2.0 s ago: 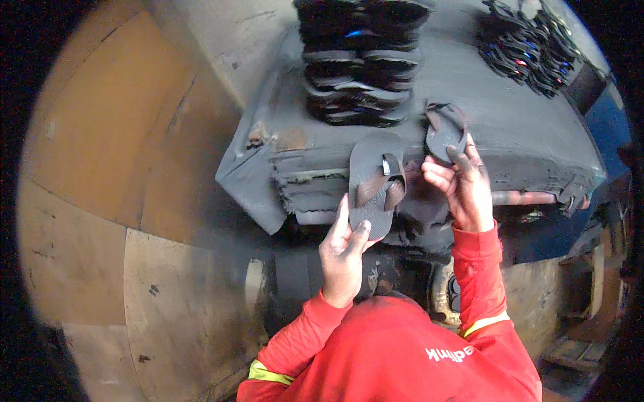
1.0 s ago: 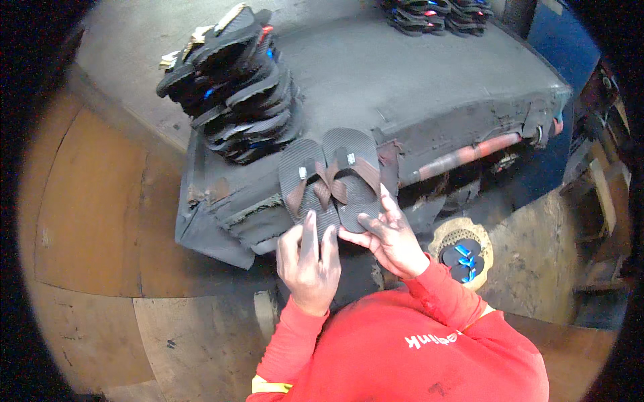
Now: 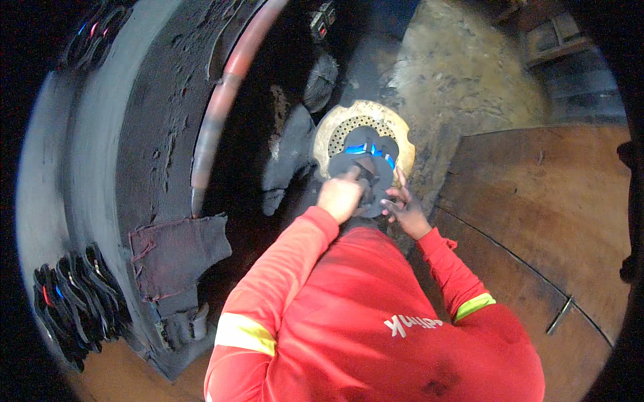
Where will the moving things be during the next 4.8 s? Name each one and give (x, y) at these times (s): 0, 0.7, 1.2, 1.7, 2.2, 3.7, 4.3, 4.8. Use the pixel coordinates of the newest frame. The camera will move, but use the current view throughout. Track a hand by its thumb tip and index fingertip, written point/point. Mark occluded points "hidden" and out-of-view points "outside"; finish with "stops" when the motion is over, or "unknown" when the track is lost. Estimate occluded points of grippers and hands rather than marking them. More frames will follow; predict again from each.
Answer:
black flip-flop with brown straps: (347, 171) (351, 150) (360, 171) stops
black flip-flop with brown straps: (376, 183) (381, 161) (371, 147) stops
black flip-flop with cream-gold straps: (62, 331) (62, 331) (62, 331) (62, 331) (62, 331) (62, 331) (230, 330) (231, 308)
left hand: (357, 196)/(358, 190) (365, 165)/(369, 159) (309, 206)/(304, 195) (302, 224)/(297, 216) (296, 227)/(292, 219) (86, 363)/(93, 338) (209, 342)/(219, 343) (225, 315)/(218, 314)
right hand: (385, 204)/(398, 172) (378, 184)/(394, 152) (386, 182)/(411, 161) (388, 181)/(407, 159) (395, 152)/(400, 146) (368, 150)/(378, 125) (249, 280)/(223, 254) (250, 310)/(232, 312)

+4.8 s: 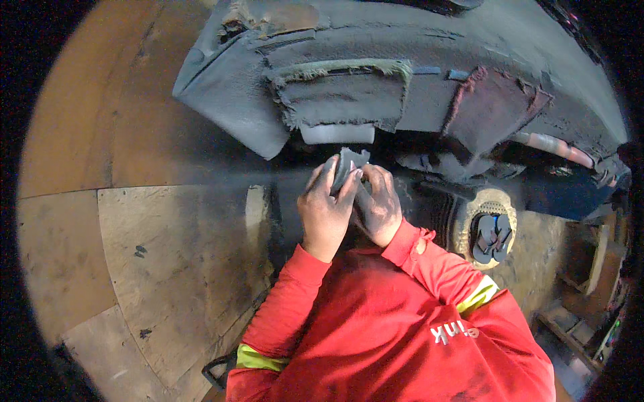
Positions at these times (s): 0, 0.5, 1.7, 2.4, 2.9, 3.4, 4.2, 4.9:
black flip-flop with cream-gold straps: (348, 173) (337, 164) (323, 181) (338, 170) (363, 168) (360, 168) (343, 187) (337, 172)
left hand: (353, 172)/(339, 157) (341, 166)/(331, 154) (333, 197)/(309, 174) (347, 174)/(336, 160) (367, 165)/(357, 156) (363, 169)/(355, 160) (346, 215)/(332, 200) (344, 176)/(327, 155)
right hand: (356, 199)/(351, 178) (347, 202)/(341, 172) (336, 172)/(332, 155) (357, 163)/(351, 162) (370, 166)/(359, 166) (370, 166)/(360, 166) (360, 185)/(348, 179) (350, 173)/(341, 172)

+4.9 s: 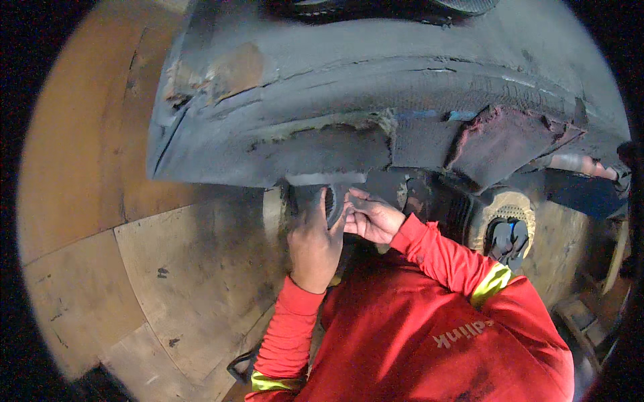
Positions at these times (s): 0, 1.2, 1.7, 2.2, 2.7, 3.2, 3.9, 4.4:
black flip-flop with cream-gold straps: (334, 205) (331, 204) (344, 201) (331, 217) (336, 231) (335, 211) (342, 205) (350, 194)
left hand: (343, 208)/(323, 188) (338, 212)/(318, 193) (351, 194)/(343, 194) (325, 242)/(312, 226) (340, 259)/(319, 240) (348, 222)/(330, 190) (354, 212)/(336, 188) (352, 196)/(347, 187)
right hand: (352, 198)/(343, 196) (354, 197)/(343, 182) (377, 193)/(366, 200) (360, 216)/(364, 184) (355, 227)/(341, 201) (351, 247)/(338, 230) (355, 222)/(345, 201) (353, 225)/(352, 213)

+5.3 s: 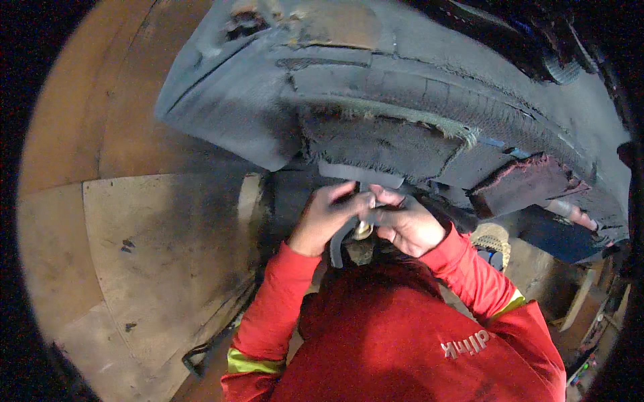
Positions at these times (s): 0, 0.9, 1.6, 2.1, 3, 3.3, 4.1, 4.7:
black flip-flop with cream-gold straps: (351, 223) (351, 205) (357, 227) (360, 202) (367, 213) (358, 201) (361, 203) (349, 204)
left hand: (369, 201)/(372, 191) (361, 220)/(347, 192) (362, 225)/(371, 202) (367, 214)/(354, 187) (370, 236)/(366, 198) (369, 203)/(357, 185) (359, 220)/(349, 197) (361, 208)/(350, 196)
right hand: (366, 216)/(359, 204) (344, 246)/(340, 228) (364, 234)/(362, 217) (356, 225)/(355, 209) (366, 232)/(373, 207) (357, 223)/(355, 204) (379, 229)/(376, 202) (367, 192)/(354, 187)

